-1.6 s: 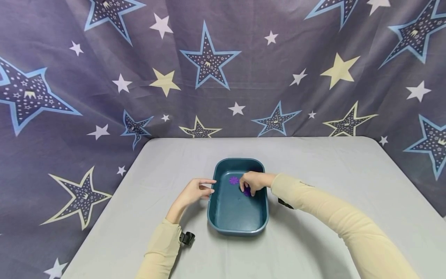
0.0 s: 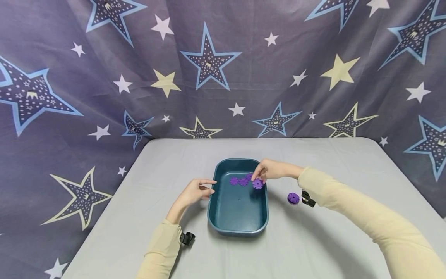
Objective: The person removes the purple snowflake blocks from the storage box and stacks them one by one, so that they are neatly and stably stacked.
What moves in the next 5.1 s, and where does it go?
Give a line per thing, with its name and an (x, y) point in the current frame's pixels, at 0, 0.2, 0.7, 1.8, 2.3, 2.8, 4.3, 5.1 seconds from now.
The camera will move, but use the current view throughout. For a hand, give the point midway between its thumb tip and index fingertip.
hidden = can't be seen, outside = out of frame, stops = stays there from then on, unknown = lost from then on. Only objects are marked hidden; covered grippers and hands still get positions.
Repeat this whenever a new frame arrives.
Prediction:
purple snowflake block: (258, 184) (262, 183) (272, 184) (291, 192) (293, 195) stops
right hand: (252, 178) (257, 177) (269, 178) (287, 188) (289, 191) (290, 191) (278, 176) (255, 170)

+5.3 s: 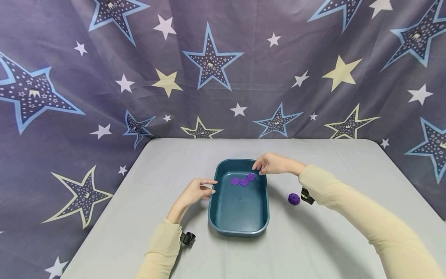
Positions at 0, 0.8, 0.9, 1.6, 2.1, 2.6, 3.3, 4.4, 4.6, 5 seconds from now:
purple snowflake block: (252, 177) (252, 177) (252, 177) (252, 177) (249, 178) (248, 180) (249, 182) (254, 181) (257, 181) (266, 182)
right hand: (252, 171) (245, 175) (245, 176) (244, 179) (245, 181) (245, 181) (245, 182) (248, 176) (251, 176) (261, 177)

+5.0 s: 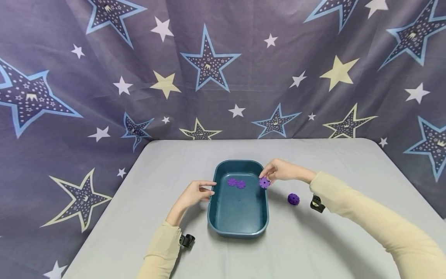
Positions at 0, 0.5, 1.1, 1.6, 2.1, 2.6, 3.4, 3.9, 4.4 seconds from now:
purple snowflake block: (265, 183) (280, 186) (291, 192) (293, 197) stops
right hand: (260, 177) (275, 182) (287, 187) (289, 191) (290, 191) (289, 192) (286, 186) (274, 178) (259, 171)

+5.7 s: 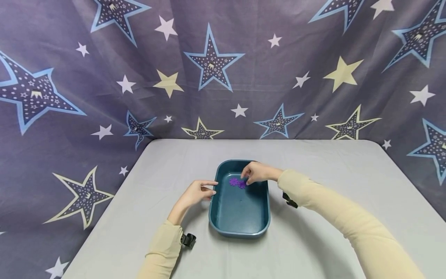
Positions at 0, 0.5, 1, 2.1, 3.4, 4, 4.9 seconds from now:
purple snowflake block: (242, 184) (242, 184) (241, 184) (244, 185) (248, 184) (256, 184) (275, 185)
right hand: (240, 181) (239, 182) (237, 184) (240, 184) (243, 179) (251, 179) (271, 179)

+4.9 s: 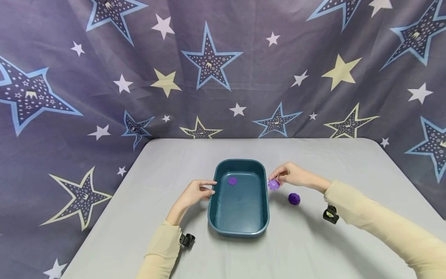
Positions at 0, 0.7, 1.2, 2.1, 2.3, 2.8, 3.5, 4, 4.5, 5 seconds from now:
purple snowflake block: (274, 184) (291, 192) (294, 196) stops
right hand: (269, 179) (287, 187) (290, 189) (290, 192) (290, 191) (290, 192) (282, 179) (263, 171) (247, 171) (236, 179)

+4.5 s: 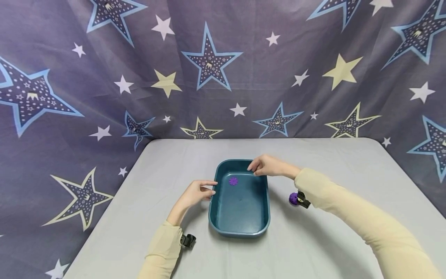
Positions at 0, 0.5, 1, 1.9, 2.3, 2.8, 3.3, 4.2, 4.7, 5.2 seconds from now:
purple snowflake block: (233, 181) (233, 181) (233, 181) (234, 184) (236, 184) (239, 183) (240, 177) (259, 176) (269, 180) (282, 184)
right hand: (247, 172) (237, 179) (230, 181) (229, 184) (231, 185) (235, 179) (235, 173) (256, 172) (268, 176) (280, 180)

